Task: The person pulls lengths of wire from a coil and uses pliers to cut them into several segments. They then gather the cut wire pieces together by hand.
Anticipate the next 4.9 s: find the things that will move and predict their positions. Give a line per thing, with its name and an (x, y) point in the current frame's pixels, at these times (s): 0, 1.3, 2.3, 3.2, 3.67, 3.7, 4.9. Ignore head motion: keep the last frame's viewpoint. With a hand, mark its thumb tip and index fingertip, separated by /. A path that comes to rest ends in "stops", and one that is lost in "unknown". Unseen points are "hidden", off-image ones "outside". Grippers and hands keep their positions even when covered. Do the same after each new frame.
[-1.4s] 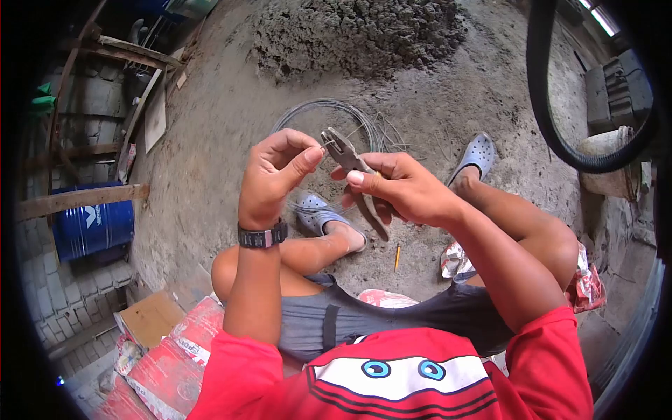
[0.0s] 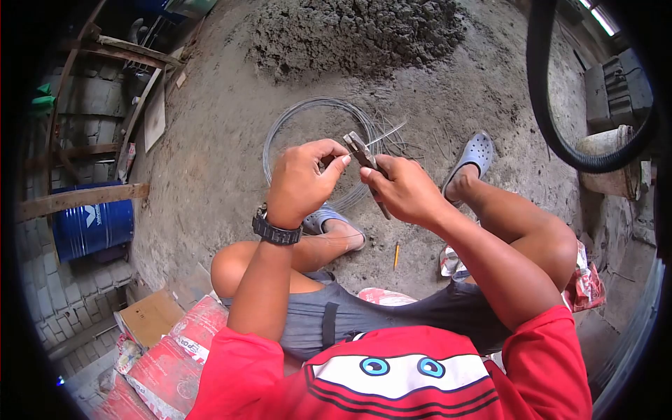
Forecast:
metal pliers: (366, 161) (358, 152) (384, 126) (379, 134) (356, 152) (356, 152) (362, 166)
short straight wire piece: (382, 135) (355, 135) (363, 108) (362, 113) (363, 109) (363, 109) (328, 134)
left hand: (345, 156)/(343, 153) (325, 144)/(320, 146) (291, 131)/(290, 135) (309, 136)/(307, 137) (313, 137)/(312, 138) (314, 137)/(312, 138) (316, 142)/(316, 143)
right hand: (365, 169)/(378, 180) (359, 173)/(380, 186) (377, 142)/(383, 142) (372, 146)/(381, 159) (357, 168)/(369, 172) (357, 168)/(368, 172) (374, 170)/(358, 199)

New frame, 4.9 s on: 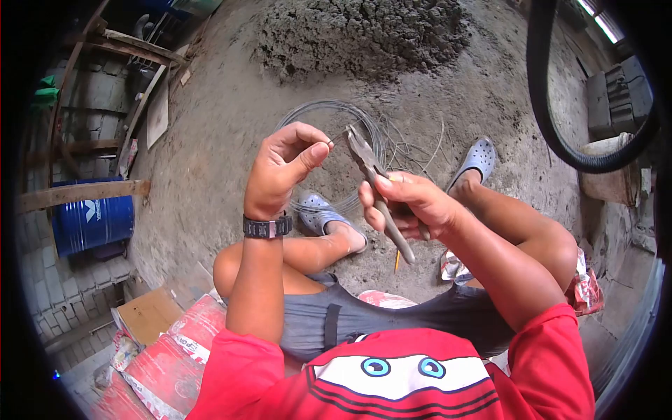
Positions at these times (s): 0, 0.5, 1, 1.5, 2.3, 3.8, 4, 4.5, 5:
metal pliers: (371, 168) (411, 111) (370, 154) (362, 148) (360, 149) (391, 154) (368, 153) (361, 152) (362, 153)
short straight wire piece: (338, 135) (356, 112) (377, 126) (377, 125) (359, 127) (356, 150) (349, 131) (357, 118) (367, 115)
left hand: (326, 142)/(325, 143) (308, 138)/(306, 140) (338, 150)/(333, 153) (327, 144)/(326, 147) (326, 142)/(324, 145) (298, 129)/(294, 133) (317, 135)/(315, 137) (318, 138)/(317, 138) (320, 137)/(328, 130)
right hand: (383, 172)/(366, 201) (405, 120)/(394, 126) (367, 167)/(382, 178) (360, 171)/(363, 179) (368, 173)/(379, 182) (385, 160)/(383, 167) (365, 170)/(364, 165) (364, 170)/(368, 166) (365, 173)/(371, 175)

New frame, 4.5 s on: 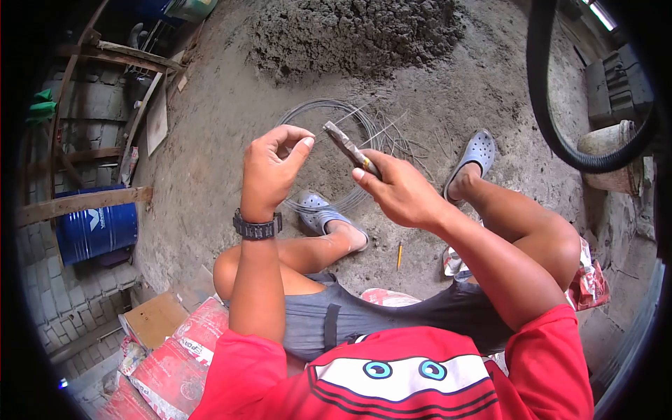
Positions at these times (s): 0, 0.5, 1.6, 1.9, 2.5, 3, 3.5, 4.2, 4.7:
metal pliers: (352, 151) (352, 152) (419, 86) (383, 121) (368, 144) (351, 136) (360, 141) (363, 146) (375, 140)
short straight wire piece: (346, 117) (356, 113) (342, 97) (363, 98) (376, 123) (355, 112) (363, 120) (337, 127) (314, 114)
left hand: (307, 139)/(308, 139) (310, 138)/(318, 131) (279, 132)/(279, 128) (305, 135)/(304, 135) (328, 145)/(326, 145) (310, 140)/(310, 140) (319, 143)/(318, 145) (311, 140)/(307, 142) (277, 129)/(277, 131)
right hand: (355, 169)/(360, 164) (356, 172)/(364, 174) (417, 85)/(390, 99) (378, 134)/(380, 150) (366, 155)/(383, 173) (357, 162)/(355, 164) (356, 166)/(374, 178) (361, 168)/(358, 178) (366, 147)/(365, 170)

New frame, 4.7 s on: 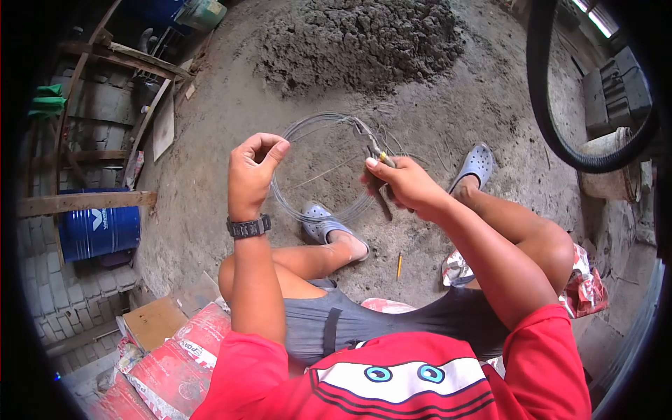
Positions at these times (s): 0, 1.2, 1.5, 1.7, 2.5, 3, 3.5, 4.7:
metal pliers: (376, 152) (362, 154) (353, 167) (353, 165) (353, 165) (353, 175) (348, 174) (363, 147)
short straight wire piece: (321, 127) (353, 128) (357, 129) (359, 130) (362, 129) hidden hidden (358, 135)
left hand: (287, 140)/(286, 141) (310, 149)/(309, 149) (312, 151)/(313, 147) (315, 150)/(316, 148) (317, 153)/(321, 145) (319, 148)/(323, 144) (320, 153)/(319, 150) (314, 152)/(311, 154)
right hand: (368, 158)/(367, 180) (364, 175)/(373, 190) (358, 186)/(371, 195) (359, 185)/(372, 192) (358, 183)/(370, 193) (362, 178)/(343, 200) (359, 180)/(337, 201) (366, 164)/(379, 178)

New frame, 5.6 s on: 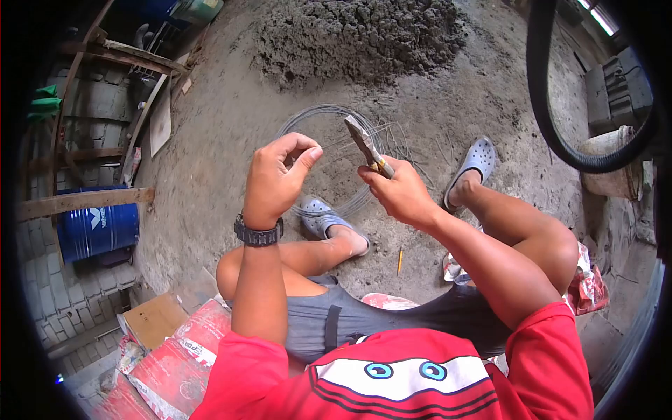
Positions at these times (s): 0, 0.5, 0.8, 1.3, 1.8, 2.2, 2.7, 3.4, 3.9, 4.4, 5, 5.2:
metal pliers: (369, 148) (365, 155) (356, 159) (368, 163) (371, 155) (396, 158) (370, 153) (359, 157) (360, 175) (354, 161) (382, 139) (373, 150)
short straight wire piece: (359, 136) hidden hidden hidden (322, 126) (318, 127) (331, 128) (350, 130) (328, 144) (322, 137) (363, 129) (367, 137)
left hand: (316, 148)/(313, 151) (316, 147)/(312, 149) (301, 142)/(297, 143) (298, 140)/(295, 143) (291, 137)/(288, 141) (285, 140)/(282, 144) (313, 148)/(310, 148) (313, 143)/(311, 144) (316, 147)/(316, 144) (312, 143)/(312, 142) (317, 149)/(315, 147) (327, 151)/(325, 151)
right hand: (362, 171)/(372, 184) (363, 176)/(372, 194) (358, 176)/(350, 169) (369, 160)/(357, 176) (371, 157)/(357, 168) (386, 166)/(384, 173) (365, 167)/(375, 176) (361, 174)/(374, 180) (361, 178)/(352, 205) (350, 170)/(344, 185) (374, 145)/(377, 158) (366, 158)/(379, 181)

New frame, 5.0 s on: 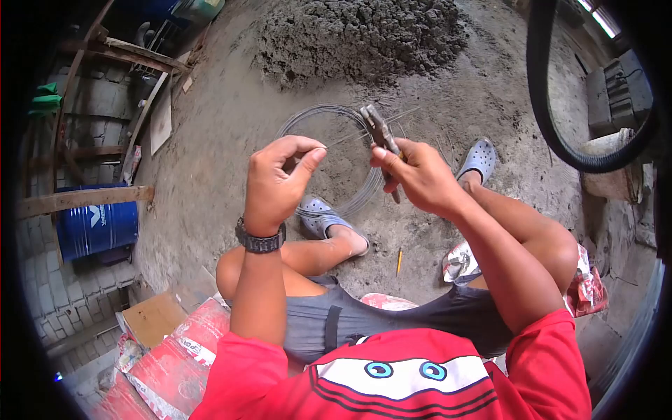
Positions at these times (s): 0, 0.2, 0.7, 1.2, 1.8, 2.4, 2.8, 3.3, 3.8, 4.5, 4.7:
metal pliers: (383, 140) (374, 151) (364, 146) (369, 151) (361, 162) (374, 151) (390, 145) (400, 157) (357, 159) (361, 153) (361, 154)
short straight wire piece: (364, 129) (369, 137) hidden hidden hidden hidden (345, 136) (321, 123) (351, 124) (365, 119) (363, 120)
left hand: (318, 148)/(317, 147) (329, 151)/(326, 151) (321, 146)/(320, 147) (325, 148)/(323, 150) (322, 147)/(320, 147) (303, 138)/(301, 142) (306, 142)/(300, 149) (287, 135)/(284, 142) (316, 141)/(313, 146) stops
right hand: (375, 145)/(378, 158) (367, 158)/(380, 181) (362, 165)/(354, 159) (359, 176)/(372, 190) (356, 180)/(352, 178) (377, 153)/(358, 164) (389, 155)/(396, 159) (399, 166)/(407, 165) (358, 176)/(359, 184) (365, 174)/(377, 179) (365, 174)/(377, 179)

